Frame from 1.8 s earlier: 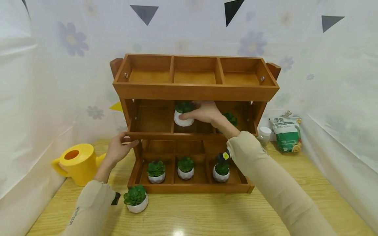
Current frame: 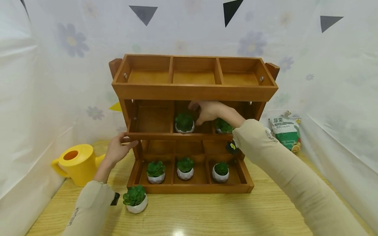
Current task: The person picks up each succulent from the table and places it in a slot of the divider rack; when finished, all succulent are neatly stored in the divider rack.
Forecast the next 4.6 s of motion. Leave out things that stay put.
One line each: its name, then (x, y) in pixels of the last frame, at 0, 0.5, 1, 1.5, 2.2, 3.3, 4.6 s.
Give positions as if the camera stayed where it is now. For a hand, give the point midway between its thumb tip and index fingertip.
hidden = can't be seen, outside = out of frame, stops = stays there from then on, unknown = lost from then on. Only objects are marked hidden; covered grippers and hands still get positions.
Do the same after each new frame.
succulent in white pot: (135, 199) (135, 199) (135, 199) (135, 199) (135, 199) (137, 202) (150, 155)
right hand: (194, 116) (198, 123) (180, 150) (162, 188) (142, 202) (139, 205) (153, 153)

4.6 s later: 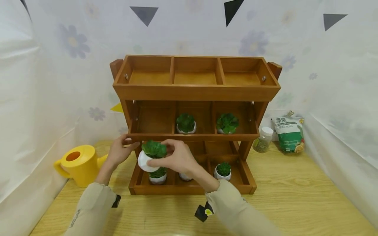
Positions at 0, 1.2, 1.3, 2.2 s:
succulent in white pot: (152, 156) (146, 118) stops
right hand: (154, 154) (149, 114) (148, 115) (150, 119)

